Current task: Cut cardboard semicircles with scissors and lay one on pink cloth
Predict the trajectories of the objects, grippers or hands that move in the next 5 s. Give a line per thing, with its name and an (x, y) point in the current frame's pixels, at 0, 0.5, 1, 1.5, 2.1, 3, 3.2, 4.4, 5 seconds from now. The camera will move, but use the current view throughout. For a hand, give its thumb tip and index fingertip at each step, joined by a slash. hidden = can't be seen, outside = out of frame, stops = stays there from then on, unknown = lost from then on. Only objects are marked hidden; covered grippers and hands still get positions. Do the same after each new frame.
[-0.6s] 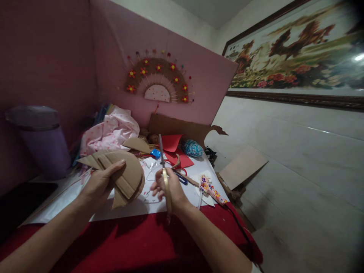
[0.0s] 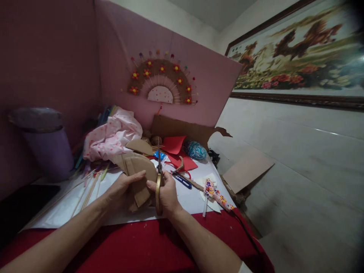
gold-handled scissors: (159, 174) (166, 176) (168, 174) (168, 176) (168, 174) (169, 173) (166, 176) (164, 178) (160, 178)
right hand: (147, 182)/(155, 176) (155, 176)/(158, 177) (153, 179)/(162, 176) (154, 178)/(162, 176) (152, 181)/(161, 175) (154, 179)/(163, 173) (149, 183)/(160, 175) (149, 185)/(156, 178) (147, 188)/(156, 180)

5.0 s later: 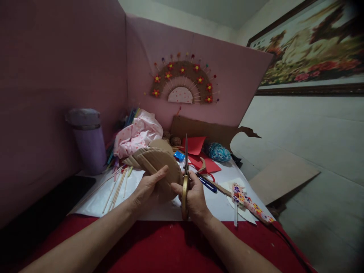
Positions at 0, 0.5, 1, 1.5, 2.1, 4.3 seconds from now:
gold-handled scissors: (186, 175) (184, 176) (179, 180) stops
stack of cardboard semicircles: (160, 170) (159, 169) (146, 162) (144, 160) (145, 162) (150, 166)
left hand: (169, 168)/(175, 169) (169, 167)/(172, 168) (155, 156)/(157, 156) (154, 156)/(158, 154) (155, 158)/(158, 156) (164, 164)/(161, 162)
right hand: (173, 184)/(181, 177) (170, 183)/(176, 177) (179, 178)/(172, 180) (180, 189)/(169, 185) (177, 188)/(167, 184) (167, 190)/(171, 187)

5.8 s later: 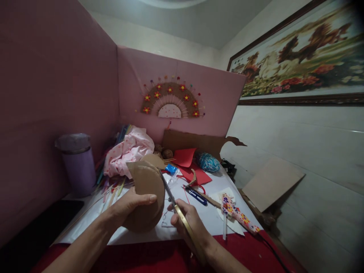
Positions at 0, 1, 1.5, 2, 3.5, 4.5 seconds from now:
gold-handled scissors: (175, 206) (177, 209) (178, 205) (180, 210) (178, 210) (177, 213)
stack of cardboard semicircles: (146, 195) (147, 203) (148, 205) (150, 209) (145, 220) (144, 222)
left hand: (158, 196)/(156, 190) (156, 207)/(158, 197) (157, 212)/(160, 199) (157, 215)/(162, 202) (145, 242)/(158, 222) (141, 250)/(155, 229)
right hand: (169, 216)/(169, 213) (167, 222)/(170, 215) (181, 215)/(171, 210) (173, 223)/(175, 219) (181, 227)/(171, 219) (183, 228)/(172, 224)

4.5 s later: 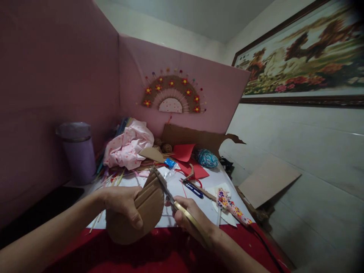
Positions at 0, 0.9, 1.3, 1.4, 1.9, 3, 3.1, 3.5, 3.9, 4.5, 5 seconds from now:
gold-handled scissors: (173, 202) (178, 212) (180, 214) (179, 213) (175, 209) (176, 210) (176, 210) (176, 211) (176, 212) (178, 213) (179, 214)
stack of cardboard semicircles: (141, 209) (140, 212) (143, 209) (143, 209) (143, 209) (143, 210) (144, 210) (144, 211) (142, 211) (143, 215) (144, 219)
left hand: (137, 233)/(152, 216) (136, 239)/(156, 218) (141, 230)/(158, 210) (141, 229)/(159, 209) (141, 230)/(159, 209) (143, 229)/(156, 211) (144, 229)/(157, 211) (143, 232)/(157, 213) (141, 234)/(156, 216) (142, 239)/(159, 220) (142, 246)/(160, 225)
right hand: (177, 214)/(168, 212) (193, 220)/(166, 220) (192, 229)/(168, 222) (191, 227)/(170, 222) (181, 227)/(172, 221) (178, 230)/(169, 220) (177, 230)/(169, 220) (172, 228)/(169, 219) (171, 231)/(171, 220) (172, 230)/(173, 223) (183, 235)/(173, 224)

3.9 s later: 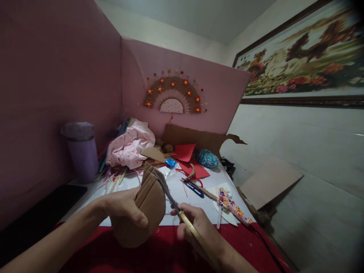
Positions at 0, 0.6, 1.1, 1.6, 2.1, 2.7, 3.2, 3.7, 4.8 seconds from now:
gold-handled scissors: (177, 209) (179, 211) (180, 211) (180, 211) (210, 218) (194, 186) (216, 171) (205, 181) (190, 181)
stack of cardboard semicircles: (144, 209) (145, 212) (146, 215) (146, 216) (138, 204) (164, 213) (177, 176) (171, 171) (158, 175)
left hand: (144, 230)/(157, 213) (144, 235)/(161, 217) (144, 242)/(161, 222) (141, 246)/(160, 223) (136, 226)/(150, 209) (161, 237)/(178, 223) (148, 166)/(164, 165) (176, 173)/(174, 168) (159, 175)/(157, 171)
right hand: (172, 227)/(173, 218) (173, 226)/(174, 221) (184, 230)/(174, 221) (173, 229)/(174, 221) (217, 232)/(203, 225) (178, 209)/(183, 189) (196, 174)/(200, 171) (187, 175)/(192, 174) (172, 181)/(178, 180)

